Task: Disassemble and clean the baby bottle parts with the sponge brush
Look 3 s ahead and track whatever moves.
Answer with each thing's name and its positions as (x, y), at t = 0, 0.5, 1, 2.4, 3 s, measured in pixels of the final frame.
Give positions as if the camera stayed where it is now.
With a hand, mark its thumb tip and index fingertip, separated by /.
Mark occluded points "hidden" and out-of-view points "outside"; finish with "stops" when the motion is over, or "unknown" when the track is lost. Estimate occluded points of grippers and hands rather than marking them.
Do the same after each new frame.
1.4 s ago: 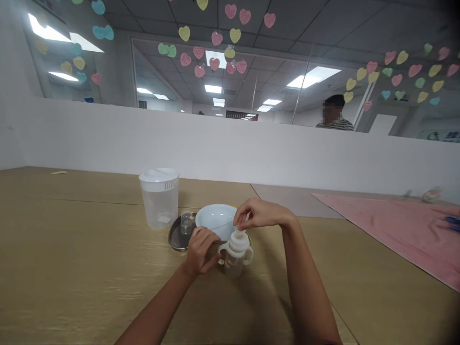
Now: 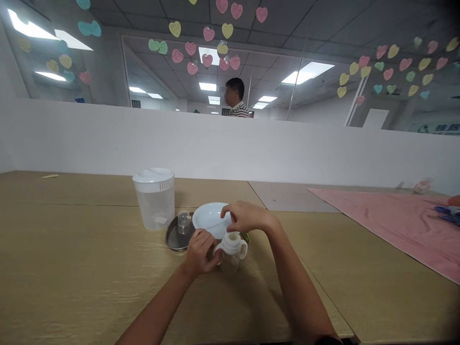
left hand: (219, 248)/(214, 252) (218, 248)/(214, 252) (217, 247)/(214, 251) (224, 252)/(220, 241) (226, 251)/(219, 242)
right hand: (227, 233)/(222, 220) (226, 235)/(219, 220) (223, 234)/(218, 217) (222, 247)/(209, 224) (211, 237)/(216, 227)

